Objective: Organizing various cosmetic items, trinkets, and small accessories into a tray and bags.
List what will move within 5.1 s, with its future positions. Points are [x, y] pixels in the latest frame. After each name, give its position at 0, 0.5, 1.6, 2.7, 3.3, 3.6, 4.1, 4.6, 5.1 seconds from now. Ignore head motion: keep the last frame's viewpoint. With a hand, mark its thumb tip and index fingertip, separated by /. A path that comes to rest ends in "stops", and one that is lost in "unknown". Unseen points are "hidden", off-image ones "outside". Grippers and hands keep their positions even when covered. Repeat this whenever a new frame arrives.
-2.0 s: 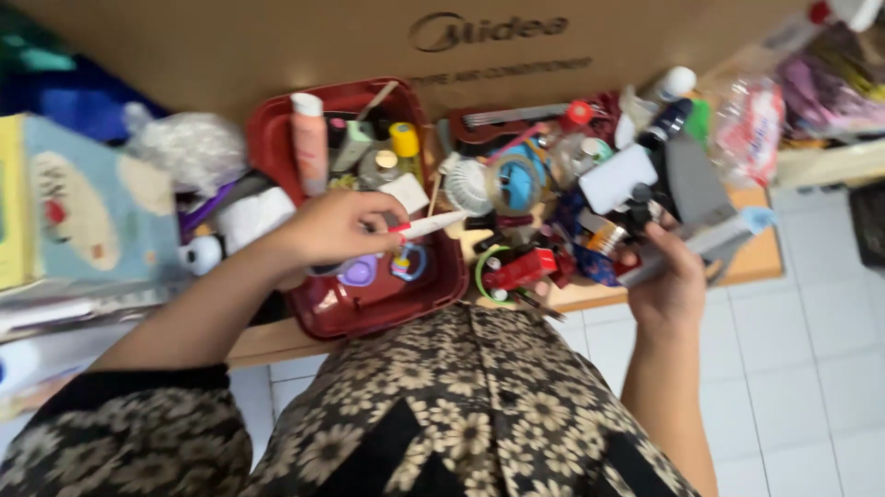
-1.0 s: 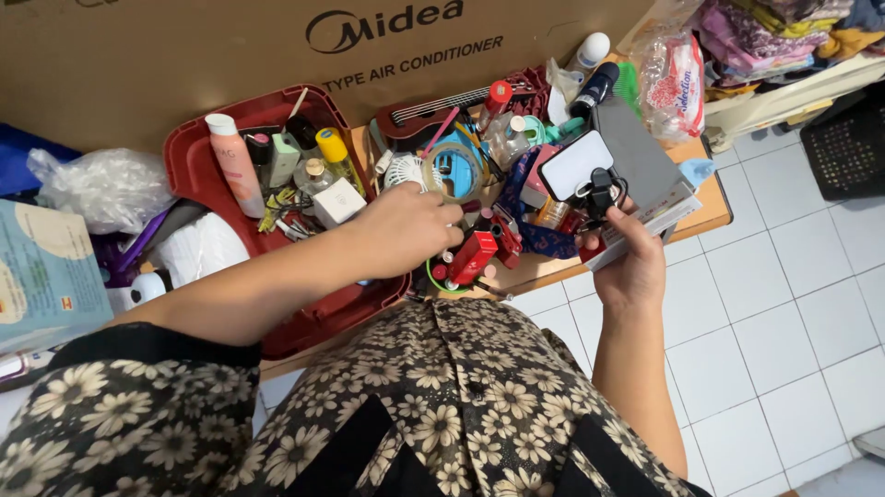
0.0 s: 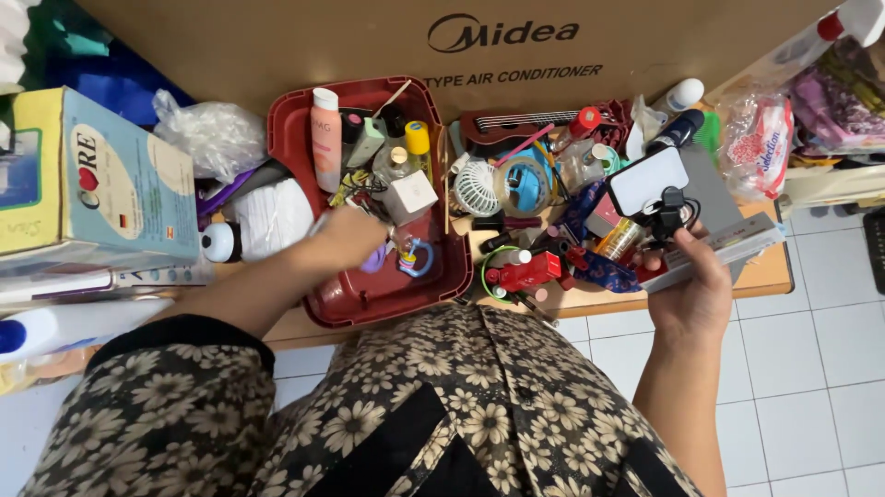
long white and red carton: [712, 254] [709, 267] [704, 253] [331, 91] [327, 165] [350, 160] [420, 82] [383, 97] [382, 112]
black-rimmed mirror with black cord: [649, 184] [650, 197] [641, 187] [362, 174] stops
small purple container: [375, 257] hidden [345, 202] stops
clear case with black puff: hidden hidden hidden [214, 410] [242, 367] [252, 352] [262, 364] [260, 420] outside
small clear plastic piece: hidden hidden hidden hidden [144, 358] [160, 351] [143, 418] [126, 488] outside
left hand: [365, 245]/[365, 241] [415, 217]/[401, 206] [360, 180]/[335, 131] [194, 356]/[191, 346] [255, 306]/[250, 296] [253, 305]/[255, 299] [273, 327]/[269, 315] [274, 385]/[273, 376] outside/[297, 494]
right hand: [685, 237]/[688, 227] [683, 249]/[685, 238] [674, 238]/[672, 220] [342, 131]/[362, 113] [346, 191]/[333, 172] [359, 195]/[349, 164] [413, 96]/[422, 37] [409, 111]/[380, 83] [282, 478]/[243, 485]

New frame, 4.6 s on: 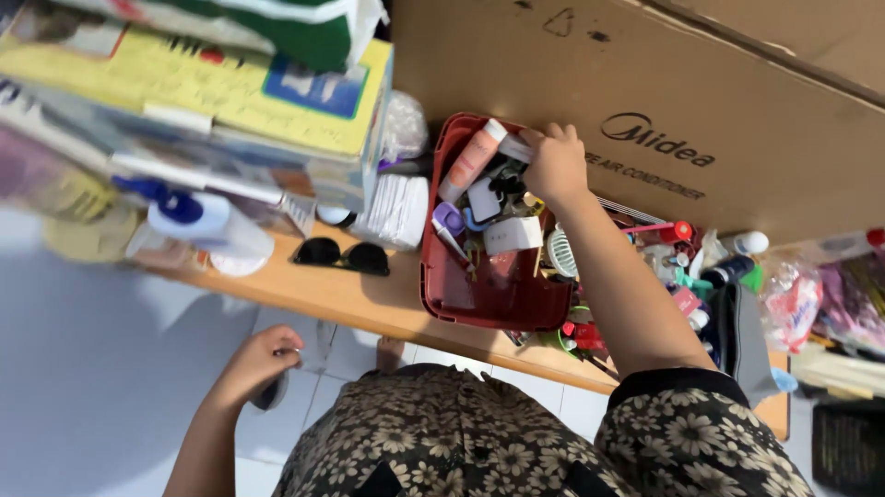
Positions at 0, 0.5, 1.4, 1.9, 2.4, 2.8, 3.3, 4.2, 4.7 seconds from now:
long white and red carton: [517, 148] [511, 166] stops
clear case with black puff: [270, 388] outside hidden hidden hidden [382, 456] [416, 326] [439, 242] [449, 206]
small clear plastic piece: [245, 384] [199, 450] [368, 424] [315, 416] hidden hidden hidden hidden hidden
left hand: [296, 359]/[298, 349] outside/[276, 479] outside unknown
right hand: [537, 167]/[523, 137] [401, 425]/[373, 417] [369, 458]/[370, 442] [352, 436]/[339, 439] [323, 293]/[303, 288] [412, 474]/[399, 406] [595, 328]/[595, 326] [730, 436]/[744, 419] [802, 335]/[796, 331]

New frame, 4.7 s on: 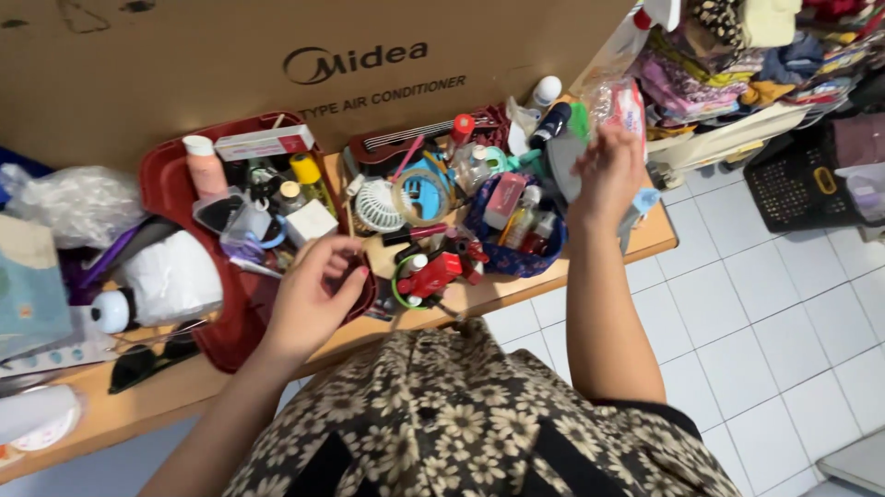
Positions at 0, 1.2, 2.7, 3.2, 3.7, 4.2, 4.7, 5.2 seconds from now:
grey zip pouch: [570, 166] [601, 209] [143, 275] [133, 290] [145, 305] [146, 294] [141, 293] [122, 271]
left hand: [364, 272]/[355, 247] [571, 214]/[541, 156] [75, 320]/[57, 292] [57, 332]/[44, 313] [51, 359]/[46, 335] [86, 336]/[71, 313] [57, 357]/[56, 327] [48, 307]/[53, 285]
right hand: [607, 134]/[600, 133] [663, 177]/[654, 158] [181, 285]/[146, 230] [183, 294]/[145, 243] [206, 291]/[171, 258] [169, 296]/[154, 288] [171, 282]/[163, 284] [138, 280]/[152, 242]

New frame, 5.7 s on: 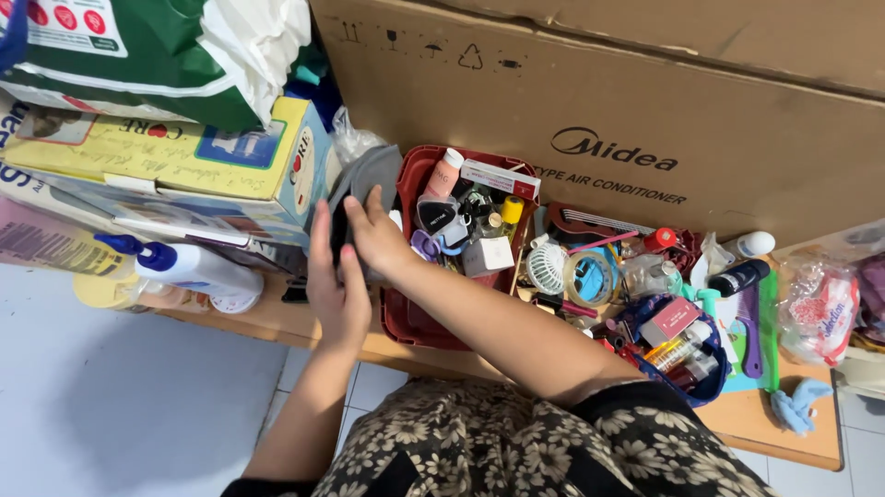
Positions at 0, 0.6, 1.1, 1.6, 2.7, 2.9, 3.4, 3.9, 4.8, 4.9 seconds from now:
pink lip gloss tube: [571, 306] [571, 306] [571, 306] [571, 306] [571, 306] [571, 306] [590, 302] [573, 301] [438, 208] [412, 207]
gold and black lipstick: hidden hidden hidden hidden hidden hidden hidden hidden [444, 223] [415, 228]
clear cup of lipsticks: hidden hidden hidden hidden [620, 333] [620, 333] [619, 344] [622, 338] [640, 279] [592, 266]
left hand: [349, 247]/[328, 210] [353, 241]/[319, 238] [347, 240]/[320, 229] [394, 220]/[401, 197] [535, 330]/[568, 275] [542, 291]/[566, 282] [550, 316]/[555, 301] [544, 304]/[547, 294] [438, 240]/[456, 217] [419, 248]/[429, 226]
right hand: [349, 197]/[381, 184] [367, 198]/[364, 145] [410, 154]/[399, 108] [511, 338]/[497, 296] [703, 348]/[705, 307] [636, 377]/[656, 334] [598, 372]/[656, 316] [599, 369]/[665, 320] [615, 309]/[696, 224] [579, 299]/[635, 201]

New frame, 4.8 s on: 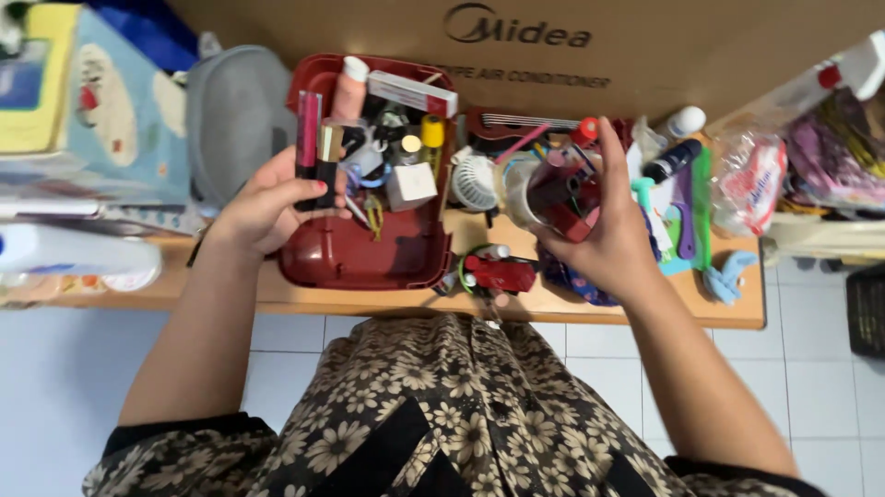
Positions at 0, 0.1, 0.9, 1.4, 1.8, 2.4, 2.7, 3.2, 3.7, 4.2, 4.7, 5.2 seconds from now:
pink lip gloss tube: [307, 145] [275, 149] [220, 189] [266, 173] [290, 178] [371, 175] [389, 190] [384, 186] [393, 195] [323, 186] [374, 224] [338, 222]
gold and black lipstick: [328, 163] [289, 175] [223, 210] [275, 190] [292, 199] [368, 196] [386, 211] [382, 207] [388, 214] [324, 201] [376, 233] [358, 236]
clear cup of lipsticks: [550, 196] [489, 189] [329, 250] stops
green cup of cosmetics with red box: [488, 271] [488, 271] [488, 271] [482, 278] [521, 249] [408, 229] [411, 243] [415, 235] [405, 246] [392, 247] [395, 246] [399, 238]
left hand: [323, 184]/[343, 153] [303, 197]/[312, 169] [270, 230]/[261, 215] [302, 214]/[299, 200] [319, 218]/[317, 202] [389, 220]/[389, 195] [399, 238]/[403, 215] [395, 235]/[399, 205] [390, 241]/[388, 217] [342, 225]/[340, 204] [371, 254]/[361, 236] [340, 236]/[332, 218]
right hand: [536, 231]/[611, 121] [493, 228]/[536, 101] [398, 250]/[335, 175] [482, 321]/[515, 248] [513, 289]/[528, 247] [428, 268]/[407, 223] [439, 283]/[419, 257] [439, 266]/[431, 241] [425, 269]/[428, 235] [442, 269]/[415, 207] [424, 262]/[399, 206] [444, 232]/[430, 187]

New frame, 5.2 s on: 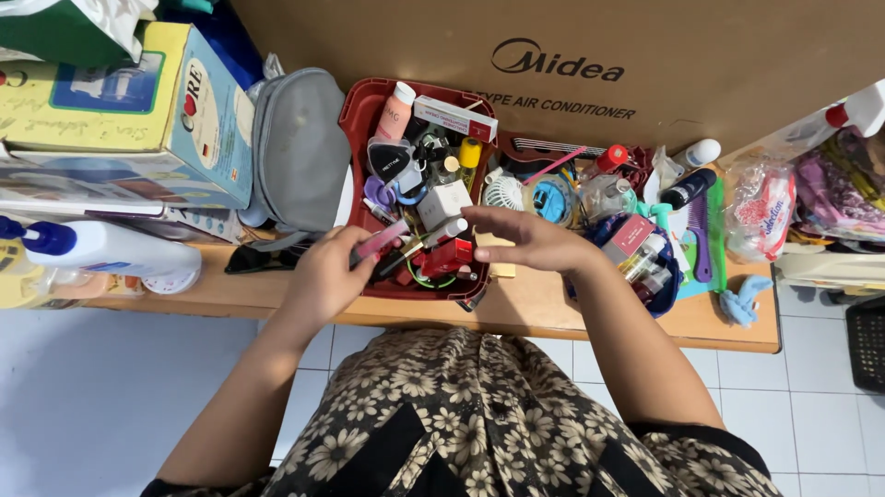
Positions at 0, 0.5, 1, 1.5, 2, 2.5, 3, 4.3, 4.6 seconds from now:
pink lip gloss tube: [379, 242] [372, 247] [440, 276] [383, 249] [385, 239] hidden hidden hidden hidden
gold and black lipstick: [401, 255] [397, 264] [427, 290] [439, 285] [439, 285] [439, 285] [439, 285] hidden hidden
gold rectangular case: [498, 255] [498, 255] [498, 255] [498, 255] [498, 255] [498, 255] [498, 255] [530, 249] [464, 220]
left hand: [378, 255]/[371, 238] [376, 268]/[361, 250] [434, 291]/[426, 270] [374, 272]/[380, 238] [392, 248]/[386, 221] [392, 273]/[403, 247] [408, 301]/[408, 281] [464, 276]/[455, 209] [488, 270]/[451, 170]
right hand: [479, 255]/[463, 212] [471, 228]/[461, 206] [478, 229]/[469, 209] [486, 230]/[477, 212] [505, 222]/[497, 203] [508, 228]/[500, 210] [506, 233]/[500, 216] [558, 255]/[529, 229] [560, 255]/[528, 218]

